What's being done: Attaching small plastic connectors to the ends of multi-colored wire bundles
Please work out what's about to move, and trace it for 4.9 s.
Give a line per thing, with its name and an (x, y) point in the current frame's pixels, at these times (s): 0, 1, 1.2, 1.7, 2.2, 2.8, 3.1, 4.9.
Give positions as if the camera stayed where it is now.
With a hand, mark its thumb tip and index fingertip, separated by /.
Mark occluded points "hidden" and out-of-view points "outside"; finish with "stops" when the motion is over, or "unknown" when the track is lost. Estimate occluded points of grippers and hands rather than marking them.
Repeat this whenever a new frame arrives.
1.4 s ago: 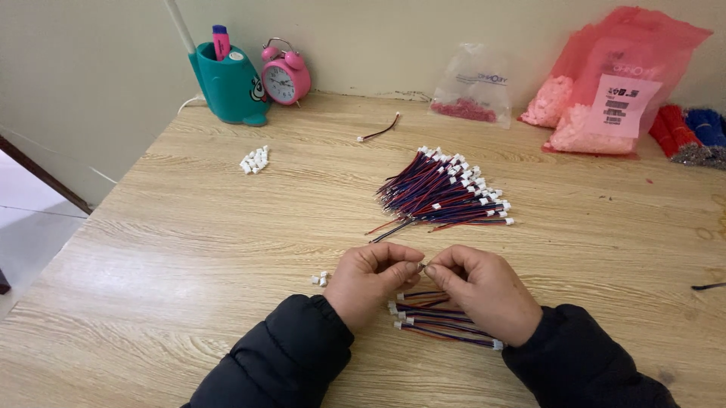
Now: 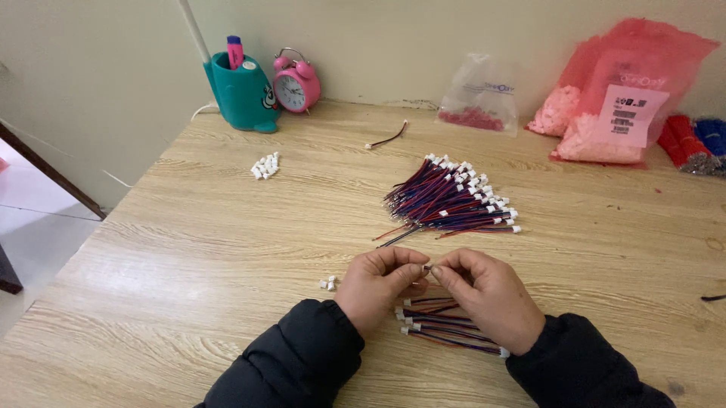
left hand: (420, 267)/(425, 261) (415, 266)/(419, 260) (414, 266)/(419, 260) (416, 267)/(421, 262) (416, 267)/(422, 261) (416, 267)/(420, 261) (416, 269)/(419, 262) (479, 315)/(509, 344)
right hand: (436, 270)/(433, 274) (442, 272)/(444, 279) (442, 275)/(446, 280) (442, 271)/(445, 276) (443, 270)/(445, 276) (437, 274)/(439, 276) (435, 274)/(437, 276) (504, 233)/(501, 226)

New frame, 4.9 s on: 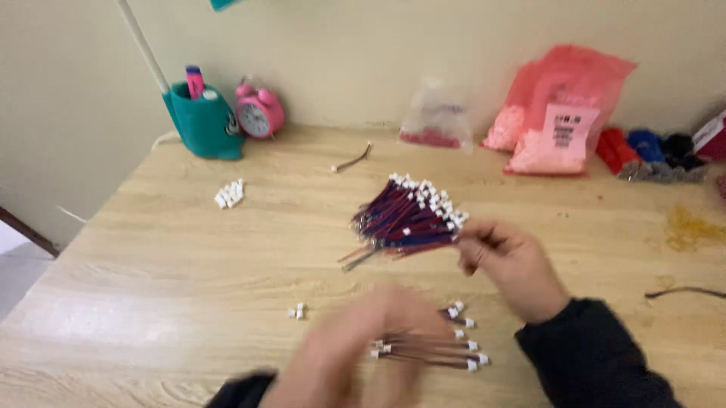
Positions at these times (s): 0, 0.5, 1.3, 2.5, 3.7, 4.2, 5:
red, blue and black wire bundle: (437, 245) (402, 272) (408, 277) (407, 275) (407, 273) (409, 315) (412, 282)
left hand: (422, 332)/(454, 356) (407, 278)/(412, 271) (406, 280)/(406, 288) (396, 278)/(397, 282) (395, 270)/(396, 276) (397, 309)/(398, 312) (295, 285)/(300, 274)
right hand: (463, 245)/(460, 238) (426, 273)/(424, 258) (424, 280)/(418, 267) (418, 278)/(421, 283) (428, 277)/(423, 281) (423, 313)/(420, 313) (421, 287)/(420, 288)

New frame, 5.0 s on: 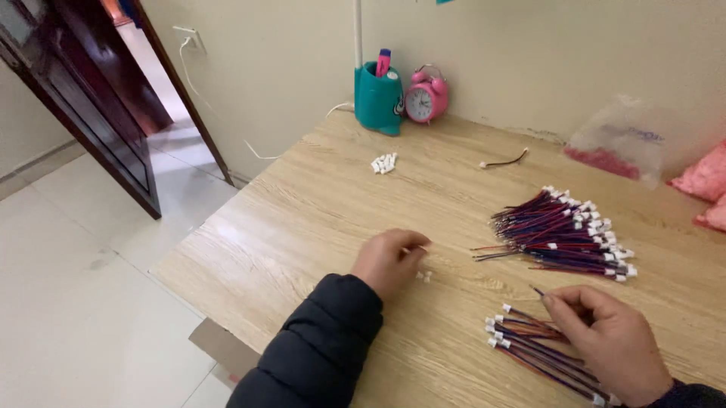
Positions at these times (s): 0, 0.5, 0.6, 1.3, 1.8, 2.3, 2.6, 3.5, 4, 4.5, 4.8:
red, blue and black wire bundle: (544, 296) (544, 290) (543, 295) hidden hidden (524, 282) (533, 281) (529, 279) stops
small white plastic connector: hidden (424, 273) hidden hidden hidden (495, 262) (507, 266) (517, 270) (515, 274) stops
left hand: (422, 257)/(427, 250) (431, 292)/(426, 266) (428, 281)/(426, 275) unknown
right hand: (550, 306)/(547, 307) (551, 302)/(549, 302) (562, 271)/(560, 272) (502, 150)/(500, 155) unknown

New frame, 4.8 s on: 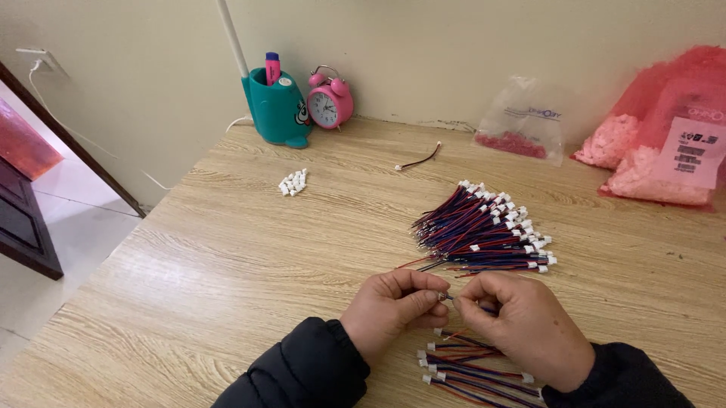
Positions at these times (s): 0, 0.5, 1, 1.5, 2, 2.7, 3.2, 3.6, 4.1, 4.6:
red, blue and black wire bundle: (451, 298) (447, 298) (444, 292) (443, 291) (447, 292) (445, 295) (487, 317) (469, 338) stops
small white plastic connector: (442, 296) (443, 296) (437, 288) (431, 286) (435, 289) (439, 292) hidden hidden hidden hidden
left hand: (435, 294)/(443, 288) (436, 293)/(442, 289) (431, 288)/(438, 280) (429, 285)/(433, 278) (431, 289)/(436, 282) (436, 292)/(442, 286) (439, 302)/(449, 301) (447, 309)/(449, 301) (449, 328)/(454, 311) (364, 249)/(370, 229)
right hand: (462, 305)/(463, 315) (458, 302)/(457, 309) (453, 294)/(443, 277) (449, 305)/(449, 301) (458, 297)/(460, 302) (454, 295)/(455, 302) (537, 270)/(537, 266) (530, 284)/(533, 276) (533, 287)/(529, 288) (508, 238)/(501, 225)

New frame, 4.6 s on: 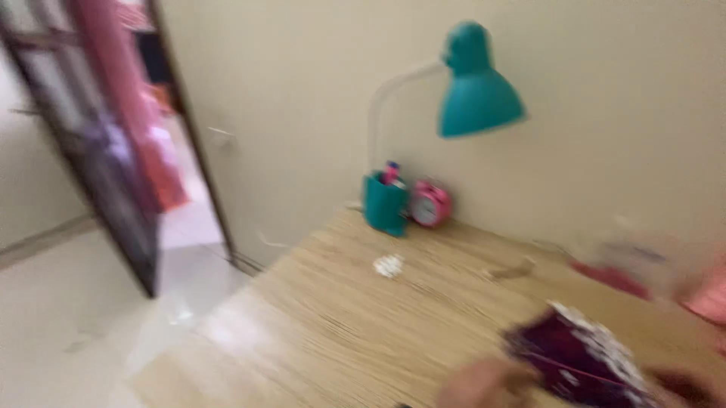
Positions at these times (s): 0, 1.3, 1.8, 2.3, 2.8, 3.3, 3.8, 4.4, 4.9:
small white plastic connector: hidden hidden hidden hidden hidden hidden hidden (422, 400) (479, 405)
left hand: (471, 348)/(479, 330) outside (526, 405)/outside (525, 406)/outside outside outside outside outside/(426, 395) (456, 405)/(447, 405)
right hand: (609, 377)/(600, 361) (620, 407)/(625, 379) (646, 404)/(622, 387) outside/(615, 400) outside outside outside outside outside

